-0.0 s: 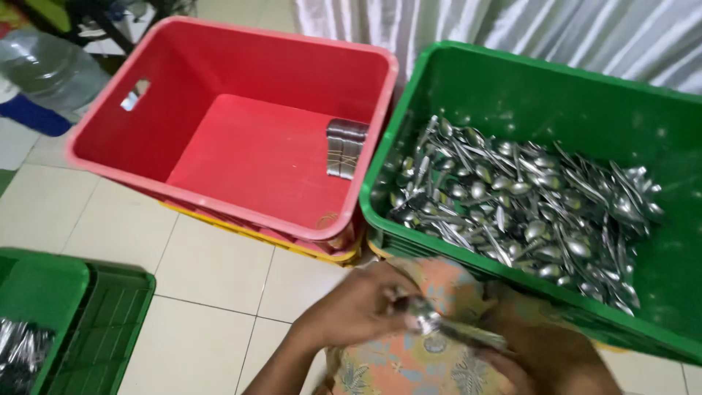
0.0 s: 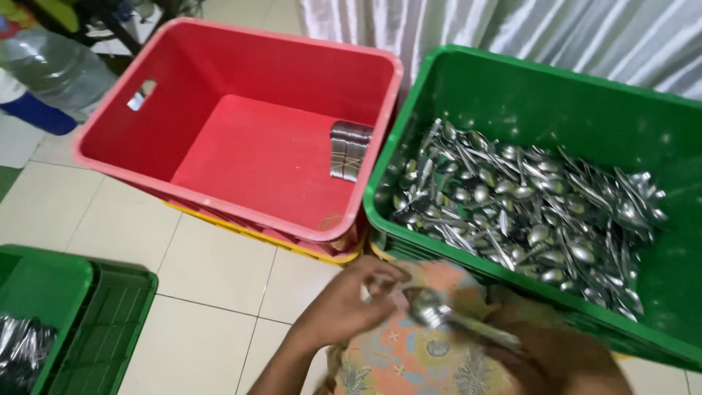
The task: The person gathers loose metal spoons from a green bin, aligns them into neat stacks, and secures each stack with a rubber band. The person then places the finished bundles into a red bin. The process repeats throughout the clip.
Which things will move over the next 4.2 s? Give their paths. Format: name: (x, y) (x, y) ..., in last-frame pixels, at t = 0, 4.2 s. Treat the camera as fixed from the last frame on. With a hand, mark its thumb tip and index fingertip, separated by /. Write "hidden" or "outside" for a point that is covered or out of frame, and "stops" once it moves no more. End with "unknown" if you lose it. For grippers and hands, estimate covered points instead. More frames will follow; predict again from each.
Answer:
banded bundle of metal spoons: (458, 321) (332, 152)
left hand: (400, 311)/(404, 296) (334, 185)/(332, 169)

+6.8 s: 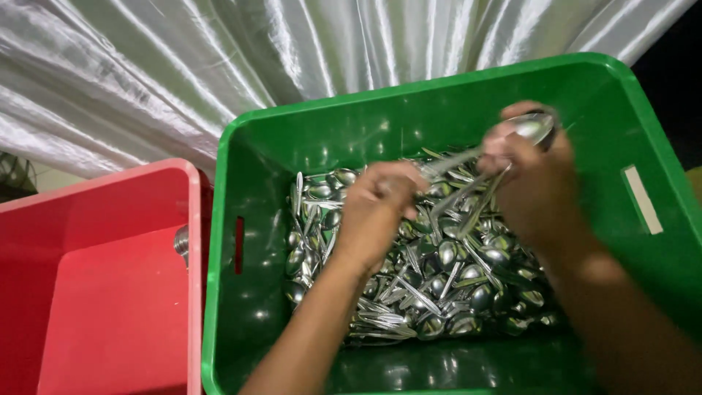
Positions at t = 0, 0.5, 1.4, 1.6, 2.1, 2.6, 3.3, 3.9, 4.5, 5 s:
stack of metal spoons: (499, 167) (533, 169) (485, 182) (509, 190) (486, 194) (500, 173) (476, 189) (519, 168) (478, 199) (525, 166)
metal spoon: hidden hidden hidden hidden hidden hidden hidden hidden (362, 149) (480, 189)
left hand: (410, 178)/(411, 180) (386, 228)/(383, 207) (407, 188)/(412, 178) (393, 201)/(399, 194) (378, 200)/(362, 214) (387, 198)/(382, 190) (378, 144)/(376, 141) (370, 211)/(379, 191) (331, 145)/(326, 143) (435, 206)/(428, 214)
right hand: (491, 147)/(490, 131) (524, 137)/(520, 118) (479, 152)/(467, 137) (505, 148)/(505, 134) (467, 148)/(465, 139) (508, 153)/(511, 115) (455, 145)/(462, 135) (541, 128)/(536, 117) (448, 165)/(454, 161) (528, 130)/(533, 118)

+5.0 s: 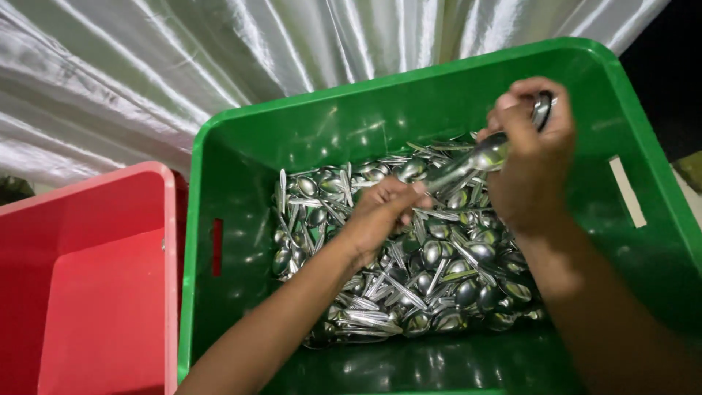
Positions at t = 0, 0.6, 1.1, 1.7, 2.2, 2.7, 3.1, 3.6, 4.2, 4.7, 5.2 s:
stack of metal spoons: (505, 143) (489, 160) (451, 177) (486, 162) (448, 165) (460, 171) (438, 189) (461, 176) (477, 156) (501, 153) (495, 155)
left hand: (417, 189)/(412, 198) (389, 199)/(373, 201) (410, 139)/(412, 131) (384, 196)/(377, 189) (414, 188)/(412, 193) (361, 208)/(362, 195) (376, 145)/(398, 167) (361, 214)/(355, 211) (451, 203)/(438, 172) (366, 202)/(347, 176) (337, 187)/(339, 185)
right hand: (505, 104)/(511, 92) (486, 117)/(497, 80) (426, 158)/(419, 135) (449, 155)/(455, 136) (442, 148)/(429, 128) (446, 169)/(430, 157) (402, 184)/(410, 168) (450, 160)/(437, 137) (471, 121)/(489, 107) (524, 129)/(533, 88) (494, 117)/(502, 88)

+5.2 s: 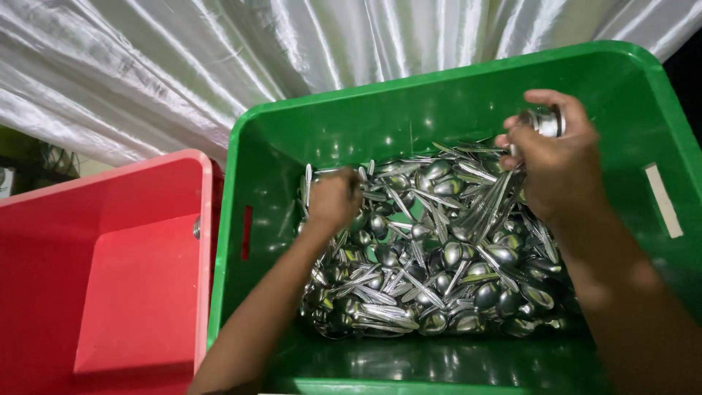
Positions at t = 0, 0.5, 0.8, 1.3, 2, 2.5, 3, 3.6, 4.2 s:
stack of metal spoons: (513, 165) (461, 196) (501, 169) (487, 185) (478, 174) (498, 170) (478, 196) (520, 162) (476, 201)
left hand: (354, 190)/(356, 188) (423, 152)/(436, 162) (359, 207)/(367, 186) (371, 151)/(366, 146) (464, 234)/(452, 243) (433, 216)/(413, 221) (449, 219)/(429, 215) (365, 220)/(375, 199) (410, 182)/(402, 180)
right hand: (514, 128)/(524, 100) (449, 163)/(452, 152) (521, 126)/(513, 104) (479, 130)/(485, 135) (501, 129)/(465, 126) (521, 131)/(517, 98) (515, 117)/(487, 125) (541, 132)/(549, 103) (459, 164)/(470, 159)

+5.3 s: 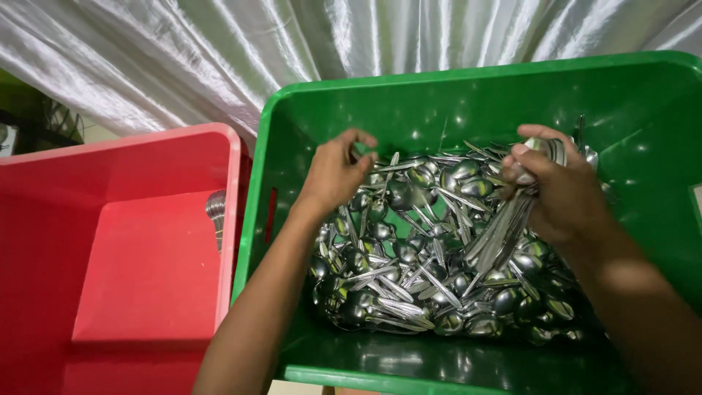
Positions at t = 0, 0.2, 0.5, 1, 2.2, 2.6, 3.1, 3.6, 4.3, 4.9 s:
stack of metal spoons: (518, 203) (511, 203) (524, 189) (542, 186) (513, 228) (541, 214) (528, 221) (563, 202) (539, 202) (549, 196)
metal spoon: (362, 154) (422, 139) (505, 192) hidden hidden hidden hidden hidden hidden hidden
left hand: (371, 163)/(372, 151) (378, 143)/(382, 129) (468, 216)/(478, 213) (387, 216)/(377, 195) (458, 157)/(479, 177) (400, 189)/(407, 179) (470, 187)/(467, 180) (441, 176)/(412, 188) (489, 166)/(493, 146) (431, 173)/(415, 174)
right hand: (519, 154)/(521, 132) (513, 155)/(523, 143) (533, 162)/(541, 136) (551, 145)/(567, 125) (495, 196)/(494, 176) (526, 185)/(524, 150) (494, 199)/(503, 182) (561, 162)/(559, 132) (513, 167)/(521, 153) (552, 162)/(552, 143)

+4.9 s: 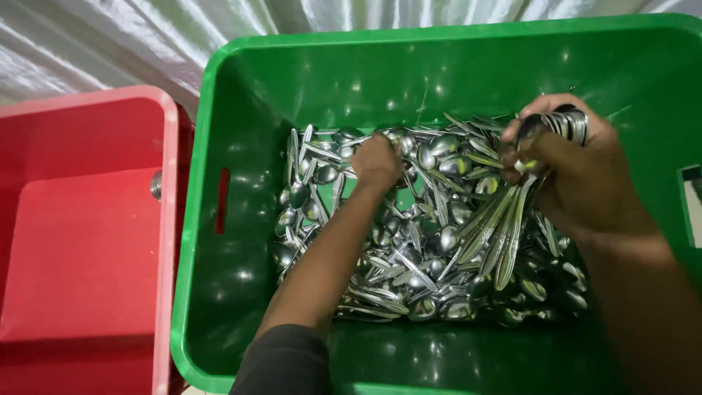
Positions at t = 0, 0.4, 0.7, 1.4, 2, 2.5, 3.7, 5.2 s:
stack of metal spoons: (524, 181) (505, 184) (505, 180) (519, 184) (521, 182) (494, 191) (490, 191) (489, 195)
metal spoon: hidden (411, 182) (485, 204) hidden hidden hidden hidden hidden
left hand: (398, 150)/(382, 152) (412, 136)/(397, 148) (479, 127)/(476, 154) (414, 143)/(417, 141) (366, 197)/(367, 178) (433, 149)/(420, 170) (356, 125)/(354, 124) (340, 177)/(326, 174)
right hand: (528, 142)/(528, 119) (481, 147)/(491, 128) (496, 150)/(499, 127) (484, 165)/(493, 133) (517, 139)/(530, 103) (460, 175)/(480, 134) (462, 175)/(463, 129) (480, 148)/(471, 124)

